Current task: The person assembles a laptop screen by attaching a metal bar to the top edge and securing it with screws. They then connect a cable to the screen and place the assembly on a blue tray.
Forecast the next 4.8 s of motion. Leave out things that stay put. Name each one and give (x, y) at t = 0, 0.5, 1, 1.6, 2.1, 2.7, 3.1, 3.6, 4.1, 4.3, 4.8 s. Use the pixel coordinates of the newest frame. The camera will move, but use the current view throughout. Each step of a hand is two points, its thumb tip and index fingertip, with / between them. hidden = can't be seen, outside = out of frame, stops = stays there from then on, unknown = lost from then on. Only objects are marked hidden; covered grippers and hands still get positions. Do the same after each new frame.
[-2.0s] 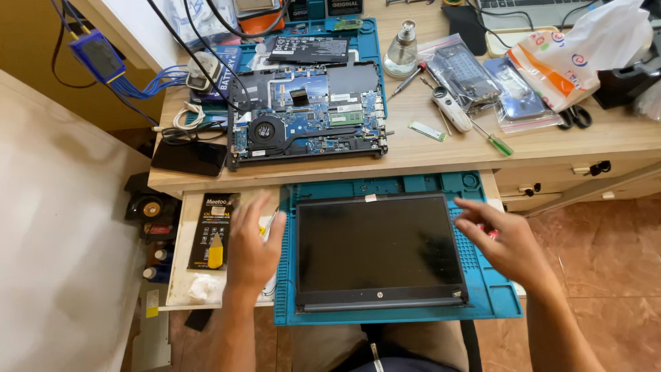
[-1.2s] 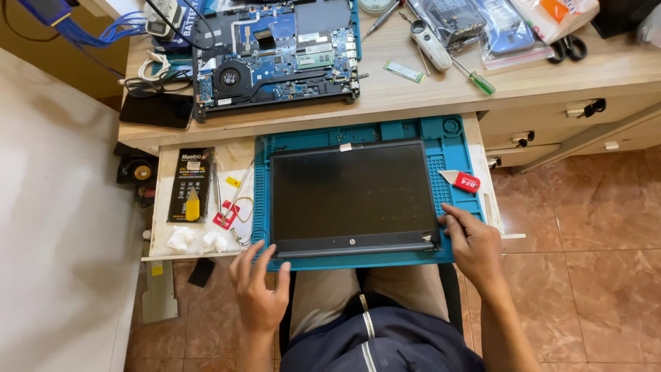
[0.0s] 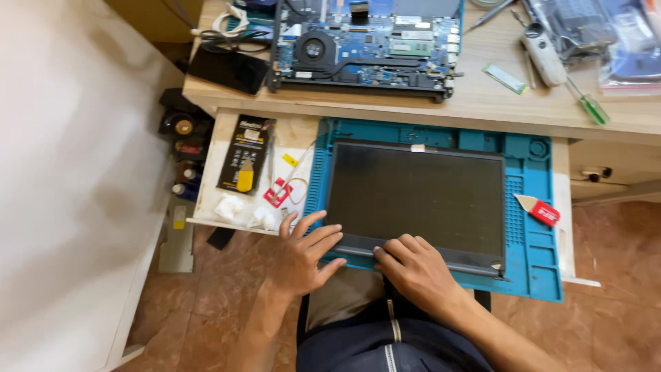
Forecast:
black HP laptop screen assembly: (415, 205) (415, 205) (415, 205) (415, 206) (413, 207) (429, 195) (433, 203) (430, 192) stops
long gray hinge cover bar: (413, 261) (413, 261) (413, 261) (411, 262) (410, 262) (438, 217) (439, 208) (435, 194) stops
left hand: (344, 259)/(341, 237) (334, 252)/(336, 237) (330, 249)/(336, 236) (340, 253)/(337, 239) (342, 253)/(337, 247) (343, 219)/(316, 199) (320, 202)/(304, 199) (323, 188)/(311, 189) (323, 183)/(310, 184) (322, 183)/(315, 180) (339, 188)/(323, 180)
right hand: (374, 264)/(377, 251) (371, 259)/(382, 259) (376, 255)/(385, 263) (386, 263)/(398, 261) (404, 260)/(406, 248) (436, 225)/(449, 208) (438, 220)/(448, 197) (438, 210)/(447, 185) (435, 205)/(446, 181) (435, 204)/(446, 182) (435, 199)/(446, 178)

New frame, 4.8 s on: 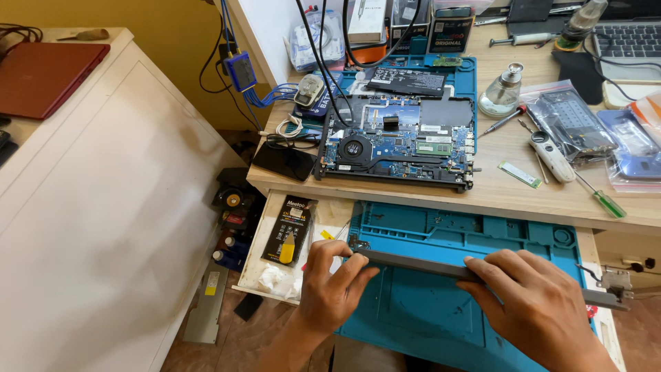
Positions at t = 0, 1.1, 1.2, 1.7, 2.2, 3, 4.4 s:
black HP laptop screen assembly: (460, 272) (465, 271) (464, 272) (468, 275) (473, 278) (475, 260) (485, 264)
long gray hinge cover bar: (463, 274) (421, 263) (412, 263) (478, 278) (490, 279) (464, 257) (489, 259)
left hand: (377, 267)/(364, 261) (432, 276)/(399, 261) (427, 266)/(397, 263) (426, 267)/(394, 262) (429, 271)/(400, 259) (431, 261)/(400, 246) (466, 271)/(429, 257)
right hand: (461, 282)/(469, 264) (433, 262)/(426, 270) (431, 258)/(445, 265) (418, 269)/(421, 268) (432, 270)/(418, 260) (477, 255)/(442, 255) (604, 275)/(510, 261)

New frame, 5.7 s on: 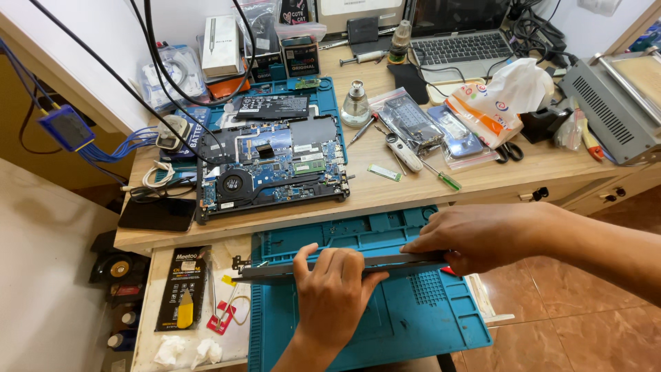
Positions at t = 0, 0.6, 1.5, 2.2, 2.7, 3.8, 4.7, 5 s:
black HP laptop screen assembly: (370, 265) (373, 264) (369, 266) (361, 268) (362, 268) (354, 312) (356, 309) (358, 307)
long gray hinge cover bar: (372, 262) (371, 264) (314, 269) (337, 274) (342, 274) (339, 356) (356, 371) (354, 369)
left hand: (388, 271)/(358, 270) (387, 275)/(357, 268) (299, 280)/(265, 278) (290, 280)/(255, 279) (296, 288)/(255, 272) (285, 353)/(250, 334) outside/(265, 351) outside/(293, 361)
right hand: (452, 261)/(418, 269) (399, 268)/(409, 271) (337, 269)/(328, 278) (286, 270)/(295, 276) (271, 279)/(245, 262) (392, 351)/(383, 345) (377, 364)/(373, 360) outside/(372, 359)

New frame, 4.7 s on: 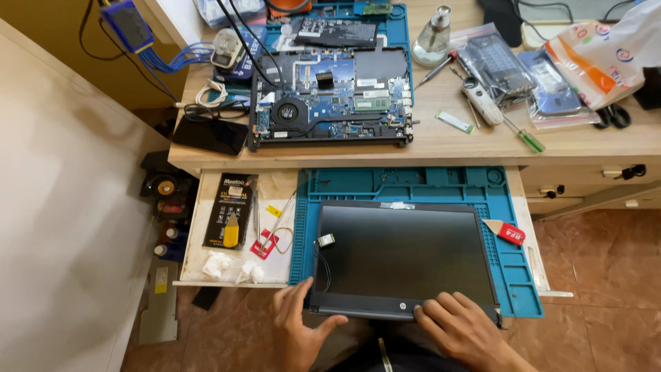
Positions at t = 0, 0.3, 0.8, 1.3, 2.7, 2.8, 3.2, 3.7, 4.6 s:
long gray hinge cover bar: (401, 317) (399, 314) (402, 316) (403, 322) (500, 147) (452, 181) (391, 195) (406, 199) (406, 199)
left hand: (346, 318)/(310, 281) (354, 321)/(338, 295) (356, 316)/(353, 314) (357, 322)/(355, 318) (308, 301)/(303, 291) (311, 300)/(305, 290) (313, 299)/(310, 291) (313, 296)/(313, 289) (367, 324)/(363, 294)
right hand: (424, 314)/(419, 310) (413, 323)/(416, 308) (423, 324)/(420, 310) (447, 321)/(450, 324) (534, 175)/(534, 160) (502, 195)/(497, 181) (434, 195)/(427, 187) (462, 268)/(457, 247) (480, 282)/(486, 261)

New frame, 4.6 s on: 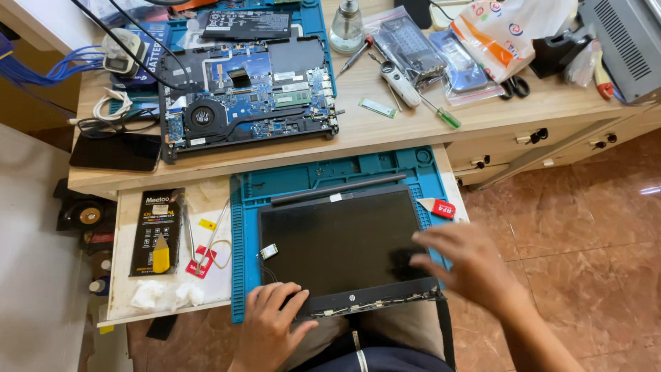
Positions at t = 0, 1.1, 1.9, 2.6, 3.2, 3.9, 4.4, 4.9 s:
black HP laptop screen assembly: (346, 248) (346, 248) (344, 252) (351, 220) (354, 205) (358, 218) (360, 221) (362, 225)
left hand: (315, 324)/(305, 294) (242, 291)/(250, 265) (232, 254)/(246, 237) (226, 240)/(226, 210) (226, 225)/(228, 200) (242, 217)/(219, 218) (248, 222)/(220, 220) (252, 227)/(225, 222)
right hand: (413, 262)/(416, 240) (448, 175)/(448, 164) (405, 241)/(418, 215) (428, 215)/(454, 187) (421, 204)/(453, 186) (444, 198)/(472, 162) (436, 195)/(466, 169) (437, 197)/(468, 173)

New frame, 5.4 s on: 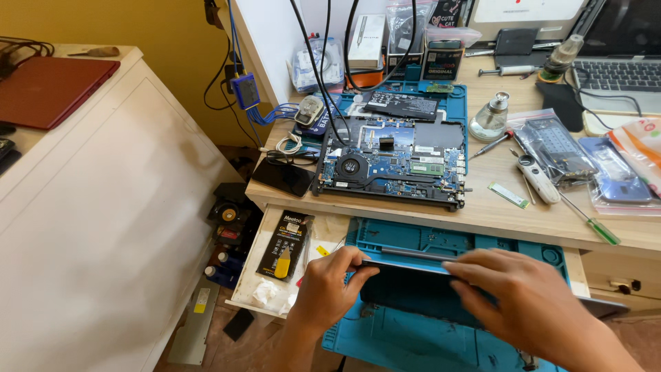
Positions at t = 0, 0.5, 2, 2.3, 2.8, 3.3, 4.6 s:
black HP laptop screen assembly: (454, 297) (453, 301) (473, 304) (475, 306) (472, 301) (468, 300) (473, 296)
left hand: (376, 272)/(359, 265) (369, 272)/(358, 266) (423, 282)/(392, 270) (445, 282)/(411, 270) (444, 279)/(407, 271) (445, 277)/(407, 268) (448, 276)/(409, 269)
right hand: (456, 286)/(443, 270) (378, 262)/(389, 268) (437, 268)/(420, 269) (449, 269)/(429, 274) (472, 269)/(435, 272) (499, 269)/(505, 280) (572, 282)/(569, 287)

